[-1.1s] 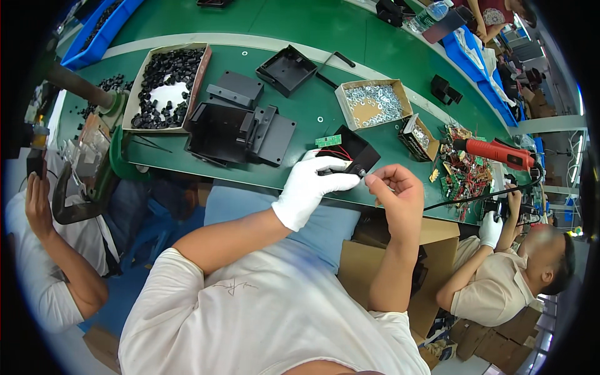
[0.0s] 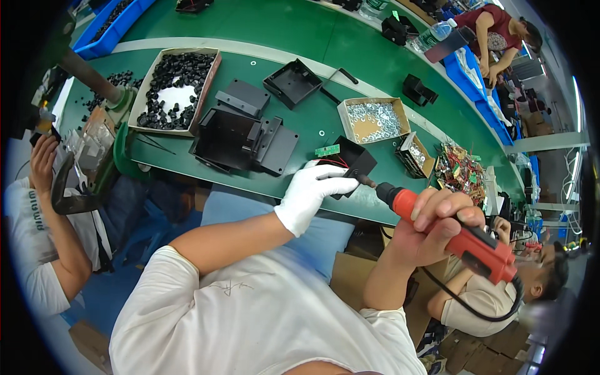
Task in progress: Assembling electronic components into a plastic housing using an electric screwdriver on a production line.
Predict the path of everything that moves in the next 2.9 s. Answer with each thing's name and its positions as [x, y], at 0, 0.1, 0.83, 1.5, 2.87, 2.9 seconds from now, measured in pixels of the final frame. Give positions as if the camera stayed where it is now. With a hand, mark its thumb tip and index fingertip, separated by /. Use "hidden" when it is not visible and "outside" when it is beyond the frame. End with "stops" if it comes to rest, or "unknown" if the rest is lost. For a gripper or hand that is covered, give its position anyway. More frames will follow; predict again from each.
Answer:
black plastic housing with wired green circuit board: [349, 162] [350, 159] [348, 160] [354, 158] [335, 39] [343, 46]
red electric screwdriver: [444, 230] [439, 231] [437, 225] [468, 224] [486, 166] [486, 166]
left hand: [350, 183]/[352, 179] [348, 181]/[351, 177] [345, 173]/[349, 175] [351, 182]/[348, 161] [341, 36]/[339, 36] [344, 40]/[347, 35]
right hand: [456, 239]/[466, 221] [445, 239]/[453, 221] [446, 241]/[442, 214] [496, 234]/[502, 202] [396, 196]/[404, 190] [393, 197]/[402, 190]

